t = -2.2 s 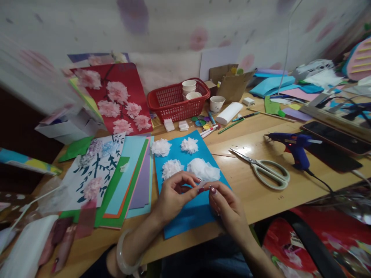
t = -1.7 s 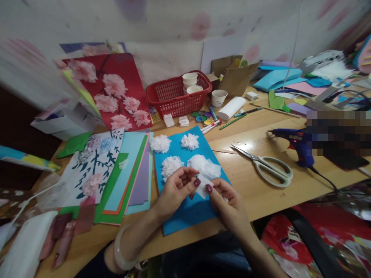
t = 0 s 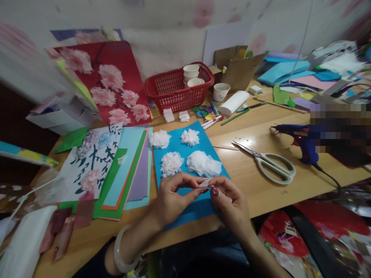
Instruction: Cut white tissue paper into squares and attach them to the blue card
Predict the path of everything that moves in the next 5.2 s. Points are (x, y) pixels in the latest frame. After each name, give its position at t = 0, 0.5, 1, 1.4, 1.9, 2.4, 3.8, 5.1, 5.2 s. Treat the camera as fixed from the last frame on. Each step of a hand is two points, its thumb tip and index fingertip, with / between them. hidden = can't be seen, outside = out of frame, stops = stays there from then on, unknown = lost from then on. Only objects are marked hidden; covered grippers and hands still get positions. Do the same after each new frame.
small white tissue paper squares: (205, 184) (205, 185) (204, 182) (198, 180) (200, 185) (203, 181) (200, 180) (217, 180) (216, 181)
left hand: (205, 188)/(198, 190) (204, 189)/(196, 188) (199, 182)/(204, 181) (193, 173)/(195, 177) (199, 178)/(200, 181) (198, 177)/(196, 171) (198, 176)/(194, 187) (212, 178)/(199, 174) (212, 178)/(199, 177)
right hand: (211, 186)/(207, 188) (209, 186)/(207, 190) (207, 184)/(203, 185) (206, 185)/(203, 188) (205, 186)/(205, 190) (208, 183)/(207, 188) (204, 182)/(206, 196) (234, 154)/(206, 161) (232, 156)/(203, 162)

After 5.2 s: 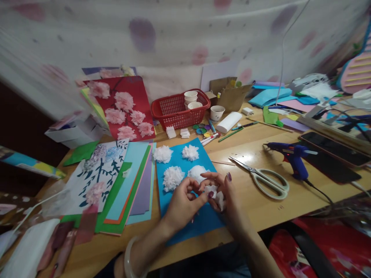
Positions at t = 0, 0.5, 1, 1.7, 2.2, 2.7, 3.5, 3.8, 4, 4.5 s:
small white tissue paper squares: (214, 195) (208, 189) (207, 204) (213, 199) (209, 193) (208, 203) (211, 197) (209, 196) stops
left hand: (211, 191)/(199, 191) (207, 195)/(195, 196) (210, 214)/(199, 212) (196, 181)/(190, 190) (208, 196)/(196, 199) (216, 217)/(200, 210) (212, 201)/(208, 200) (207, 196)/(209, 194) stops
right hand: (226, 171)/(203, 176) (216, 196)/(220, 208) (209, 200)/(211, 209) (218, 195)/(218, 203) (220, 194)/(218, 206) (208, 204)/(209, 212) (215, 197)/(211, 205) (214, 198)/(208, 201) stops

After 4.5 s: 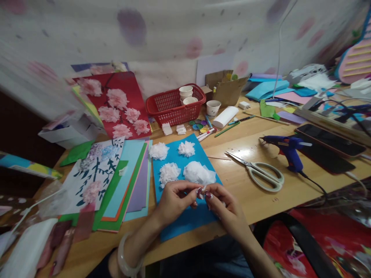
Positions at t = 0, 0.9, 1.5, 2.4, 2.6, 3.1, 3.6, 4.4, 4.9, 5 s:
small white tissue paper squares: (202, 192) (204, 189) (202, 190) (223, 176) (213, 166) hidden hidden (202, 185) (200, 197) (199, 197)
left hand: (200, 191)/(204, 190) (200, 191)/(204, 191) (198, 190)/(202, 190) (183, 174)/(180, 160) (190, 175)/(191, 169) (198, 166)/(193, 172) (191, 165)/(183, 158) (203, 190)/(195, 192) (210, 209)/(194, 201) (210, 210)/(194, 201)
right hand: (207, 191)/(202, 196) (207, 192)/(204, 198) (205, 193)/(201, 196) (229, 182)/(226, 185) (219, 172)/(215, 177) (220, 166)/(215, 168) (207, 173)/(209, 182) (205, 185)/(203, 191) (201, 198)/(201, 206) (200, 198)/(200, 206)

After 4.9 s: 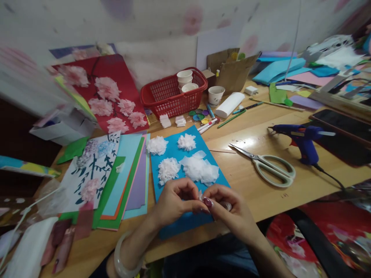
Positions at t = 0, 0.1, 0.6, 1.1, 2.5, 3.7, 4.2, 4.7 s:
small white tissue paper squares: (202, 197) (201, 197) (201, 196) (204, 192) (203, 183) (207, 194) (212, 192) (213, 194)
left hand: (212, 212)/(195, 201) (213, 212)/(195, 201) (214, 213)/(194, 199) (207, 191)/(199, 193) (202, 185)/(194, 182) (198, 184)/(199, 189) (213, 203)/(203, 203) (204, 195)/(206, 200)
right hand: (202, 198)/(203, 206) (201, 198)/(202, 206) (202, 196)/(202, 203) (207, 192)/(204, 196) (205, 188)/(203, 190) (210, 169)/(200, 169) (209, 166)/(206, 172) (210, 168)/(208, 174)

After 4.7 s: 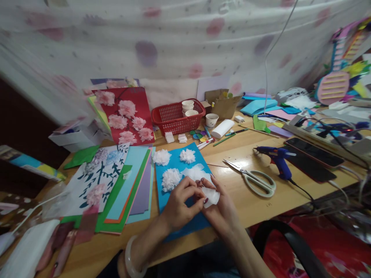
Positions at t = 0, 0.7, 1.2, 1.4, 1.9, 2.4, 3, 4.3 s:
small white tissue paper squares: (210, 196) (207, 205) (203, 204) (203, 203) (204, 192) (201, 191) (202, 185) (208, 192)
left hand: (203, 198)/(204, 201) (201, 196)/(201, 198) (194, 185)/(200, 190) (190, 179)/(195, 184) (186, 174)/(187, 182) (200, 185)/(194, 177) (202, 190)/(192, 179) (205, 197)/(207, 193)
right hand: (208, 175)/(206, 180) (205, 178)/(195, 183) (200, 188)/(194, 188) (201, 187)/(193, 189) (204, 185)/(205, 188) (214, 185)/(210, 193) (206, 190)/(210, 197) (210, 189)/(212, 198)

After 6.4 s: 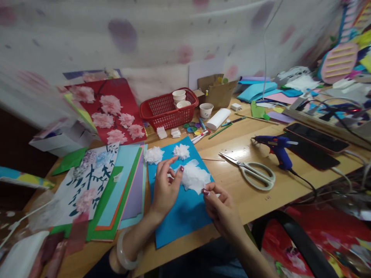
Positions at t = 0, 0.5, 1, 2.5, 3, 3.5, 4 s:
small white tissue paper squares: (204, 190) (197, 188) (197, 192) (197, 191) (195, 191) (195, 190) (194, 183)
left hand: (182, 168)/(180, 161) (195, 192)/(199, 187) (196, 194)/(199, 192) (191, 190)/(196, 195) (192, 191)/(196, 194) (192, 190)/(196, 192) (178, 174)/(178, 176)
right hand: (204, 188)/(205, 193) (201, 189)/(197, 192) (200, 190)/(200, 196) (198, 193)/(200, 199) (197, 192)/(198, 199) (198, 191)/(198, 197) (201, 191)/(203, 197)

